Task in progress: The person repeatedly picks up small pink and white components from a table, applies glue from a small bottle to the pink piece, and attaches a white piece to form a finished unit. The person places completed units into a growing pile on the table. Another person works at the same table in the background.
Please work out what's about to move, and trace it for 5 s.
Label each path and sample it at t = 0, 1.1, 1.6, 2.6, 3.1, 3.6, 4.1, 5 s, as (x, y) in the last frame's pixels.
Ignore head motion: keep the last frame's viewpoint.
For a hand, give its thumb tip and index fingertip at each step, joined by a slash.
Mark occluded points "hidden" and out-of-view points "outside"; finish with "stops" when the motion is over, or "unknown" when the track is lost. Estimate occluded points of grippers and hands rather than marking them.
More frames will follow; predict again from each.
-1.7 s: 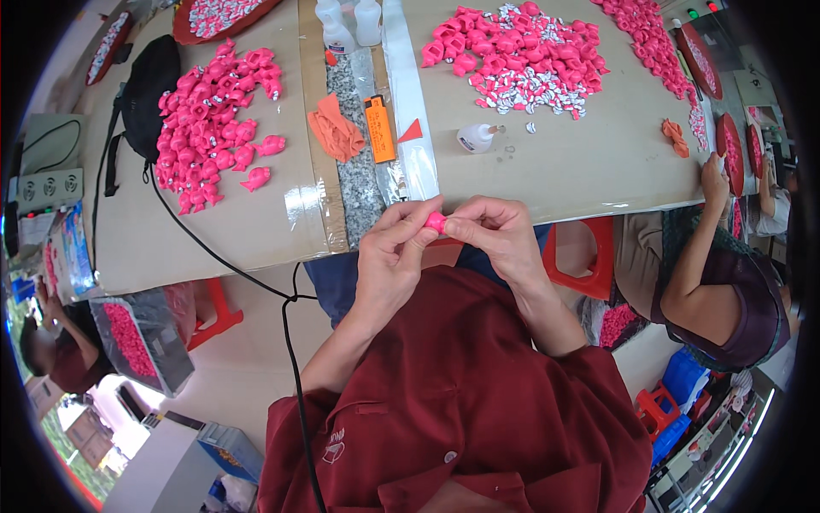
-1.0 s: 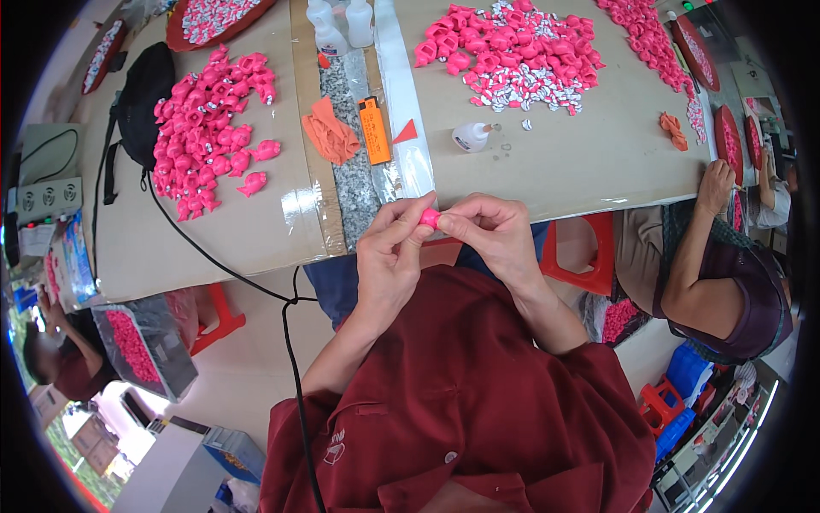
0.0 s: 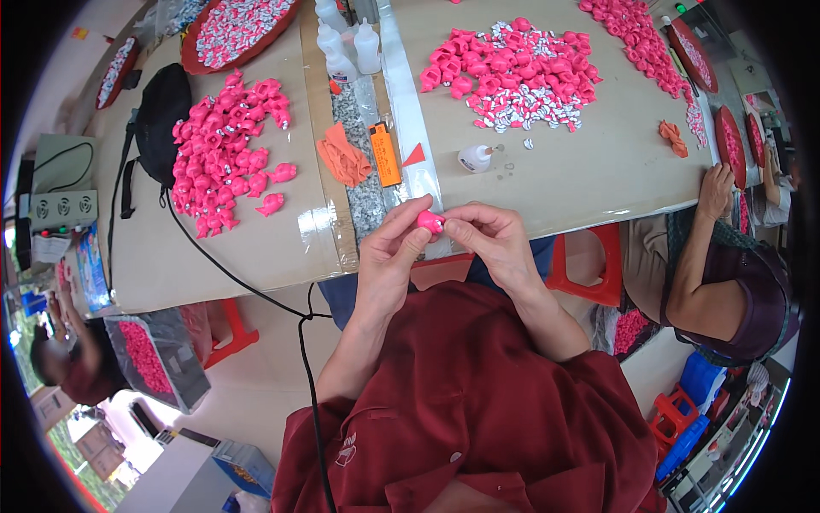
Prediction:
pink plastic toy piece: (430, 223) (265, 181) hidden hidden hidden hidden hidden hidden
small glue bottle with needle tip: (475, 158) (475, 158) (475, 158) (477, 168) (474, 171) stops
left hand: (428, 231)/(429, 201) (283, 175)/(272, 166) (288, 165)/(275, 153) (469, 51)/(459, 34) (468, 3)/outside (576, 84)/(580, 70) outside (558, 26)/(557, 13)
right hand: (453, 225)/(441, 219) (479, 215)/(473, 207) (480, 216)/(474, 208) (464, 182)/(472, 154) (460, 184)/(468, 158) (462, 184)/(471, 160) (460, 186)/(469, 161) (460, 191)/(467, 165)

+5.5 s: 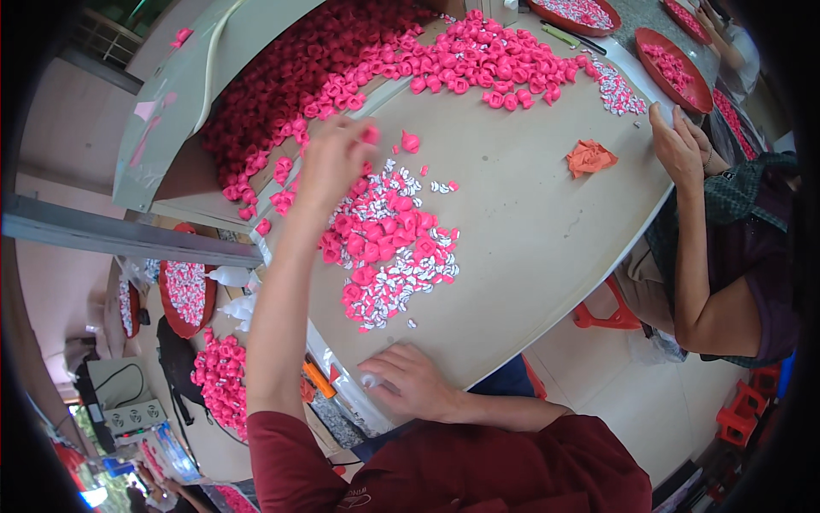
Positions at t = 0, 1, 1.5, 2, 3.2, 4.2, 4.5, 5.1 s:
pink plastic toy piece: hidden (424, 224) (419, 224) (337, 143) hidden hidden hidden hidden
pink plastic toy piece: hidden hidden hidden hidden (382, 197) (294, 156) hidden hidden
left hand: (374, 155)/(374, 126) (430, 231)/(419, 212) (432, 227)/(420, 214) (354, 141)/(344, 137) (382, 209)/(377, 186) (312, 149)/(296, 141) (389, 231)/(377, 197) (401, 250)/(393, 222)

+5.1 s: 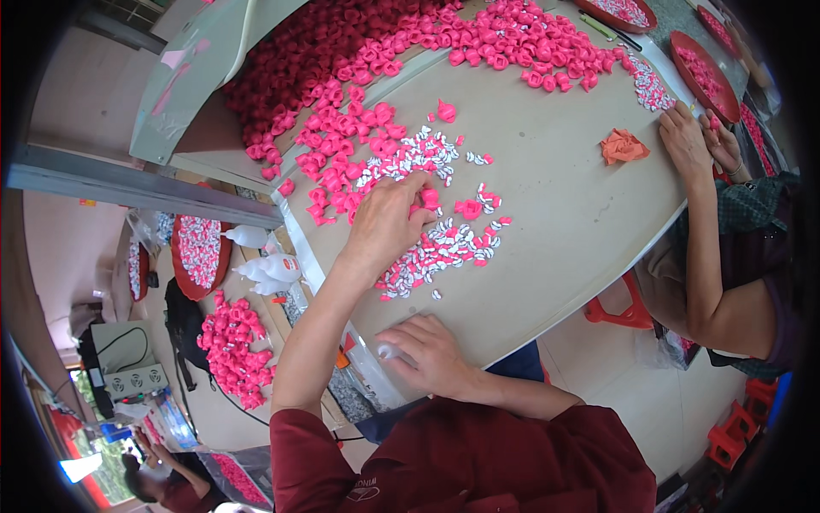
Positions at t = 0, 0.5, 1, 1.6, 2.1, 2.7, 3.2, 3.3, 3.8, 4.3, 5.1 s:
pink plastic toy piece: (469, 209) (469, 209) (410, 137) hidden hidden hidden hidden hidden hidden hidden hidden
left hand: (431, 217)/(426, 188) (324, 139)/(316, 113) (408, 152)/(412, 134) (443, 108)/(440, 91) (324, 168)/(316, 143) (307, 163)/(296, 147) (315, 90)/(314, 76) (314, 89)/(311, 78) (346, 88)/(328, 76) (322, 83)/(323, 68) (375, 260)/(373, 244)

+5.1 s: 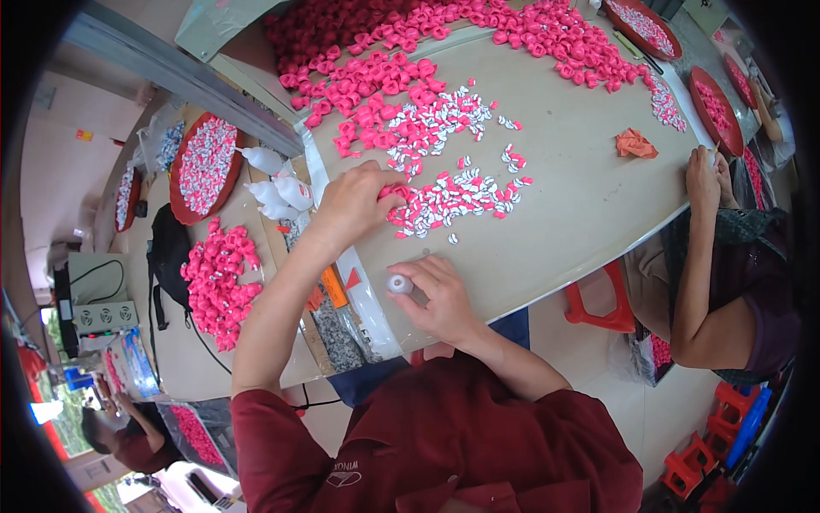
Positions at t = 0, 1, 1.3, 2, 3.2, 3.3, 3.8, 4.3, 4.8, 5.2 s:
small glue bottle with needle tip: (400, 283) (411, 275) (410, 275) (407, 280) (420, 266) (422, 265) (458, 311) (460, 354) (458, 349) (455, 356)
pink plastic toy piece: (391, 195) (345, 184) (355, 130) hidden hidden hidden hidden hidden hidden hidden
pink plastic toy piece: hidden hidden hidden hidden (342, 240) (362, 307) (395, 329) (395, 344) (391, 331) (396, 336)
left hand: (398, 199)/(398, 183) (364, 183)/(355, 172) (369, 131)/(350, 115) (409, 132)/(403, 111) (316, 248)/(342, 221) (353, 316)/(365, 286) (383, 337)/(395, 304) (415, 353)/(398, 327) (398, 337)/(385, 315) (401, 346)/(394, 321)
right hand: (397, 293)/(396, 272) (406, 284)/(408, 262) (407, 282)/(408, 262) (403, 288)/(403, 266) (412, 280)/(415, 255) (412, 277)/(415, 248) (452, 316)/(457, 283) (444, 364)/(452, 328) (441, 360)/(451, 319) (438, 369)/(446, 328)

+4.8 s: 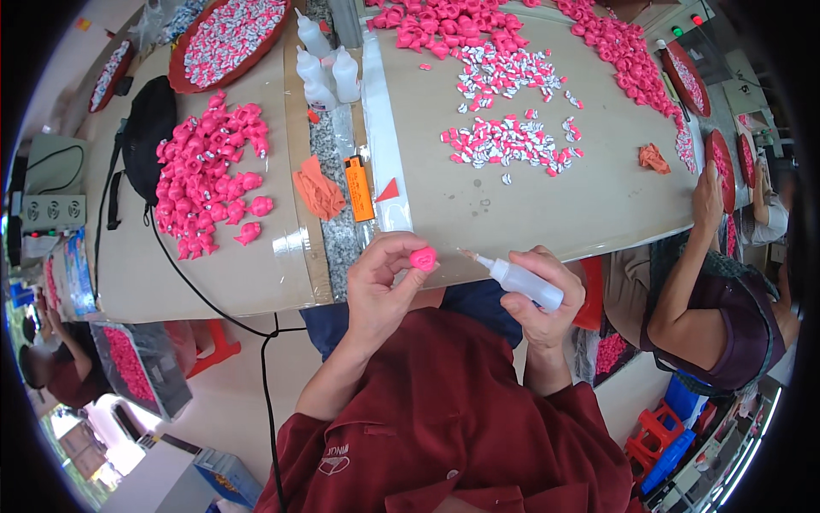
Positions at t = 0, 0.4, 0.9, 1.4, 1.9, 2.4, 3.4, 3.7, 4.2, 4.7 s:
small glue bottle with needle tip: (525, 283) (516, 292) (505, 290) (506, 289) (508, 288) (524, 263) (445, 201) stops
pink plastic toy piece: (424, 259) (425, 267) (425, 264) (425, 265) (423, 261) (422, 262) (427, 268) (437, 266) (444, 271) (457, 283)
tiny white and pink component: (506, 178) (506, 178) (506, 178) (506, 178) (506, 178) (506, 178) (500, 179) (475, 251) (450, 261) (467, 280)
left hand: (430, 267)/(421, 238) (428, 279)/(427, 248) (422, 274)/(425, 244) (421, 273)/(425, 244) (419, 269)/(423, 241) (426, 276)/(420, 246) (429, 284)/(426, 250) (436, 280)/(434, 250) (444, 283)/(444, 256) (453, 295)/(456, 265)
right hand: (497, 296)/(514, 252) (487, 307)/(504, 262) (483, 304)/(494, 263) (483, 299)/(495, 264) (488, 297)/(498, 261) (500, 274)/(513, 237) (512, 184)/(510, 176) (482, 254)/(481, 245) (459, 271)/(458, 257) (475, 277)/(473, 262)

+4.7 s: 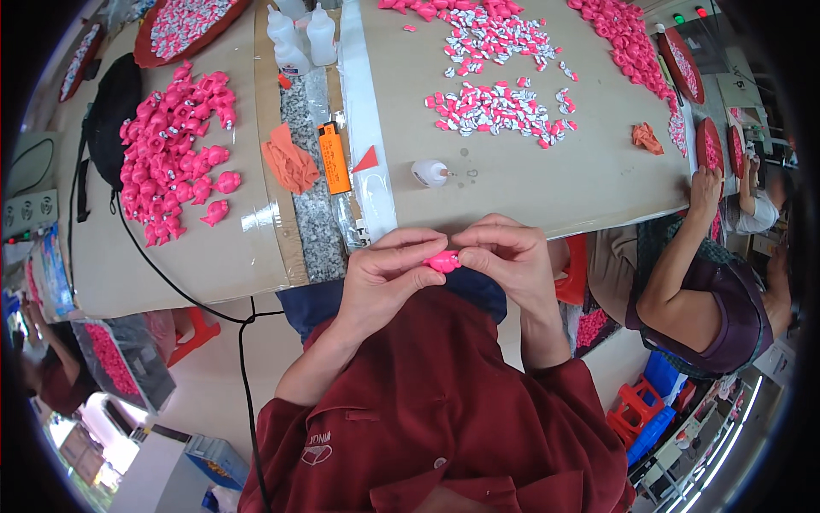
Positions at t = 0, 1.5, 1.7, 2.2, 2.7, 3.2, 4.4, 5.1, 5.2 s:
small glue bottle with needle tip: (430, 173) (430, 173) (430, 173) (430, 173) (430, 173) (430, 173) (473, 187) (457, 212) (457, 210)
pink plastic toy piece: (443, 262) (432, 268) (434, 270) (433, 267) (432, 265) (414, 259) (232, 176) stops
tiny white and pink component: (455, 259) (443, 266) (443, 268) (444, 266) (442, 263) (425, 257) hidden hidden hidden
left hand: (439, 274)/(442, 242) (423, 269)/(437, 247) (428, 271)/(437, 250) (422, 269)/(436, 248) (421, 268)/(435, 246) (403, 263)/(408, 240) (431, 17)/outside (443, 275)/(438, 239) (436, 275)/(436, 239)
right hand: (462, 255)/(460, 238) (445, 271)/(447, 262) stops

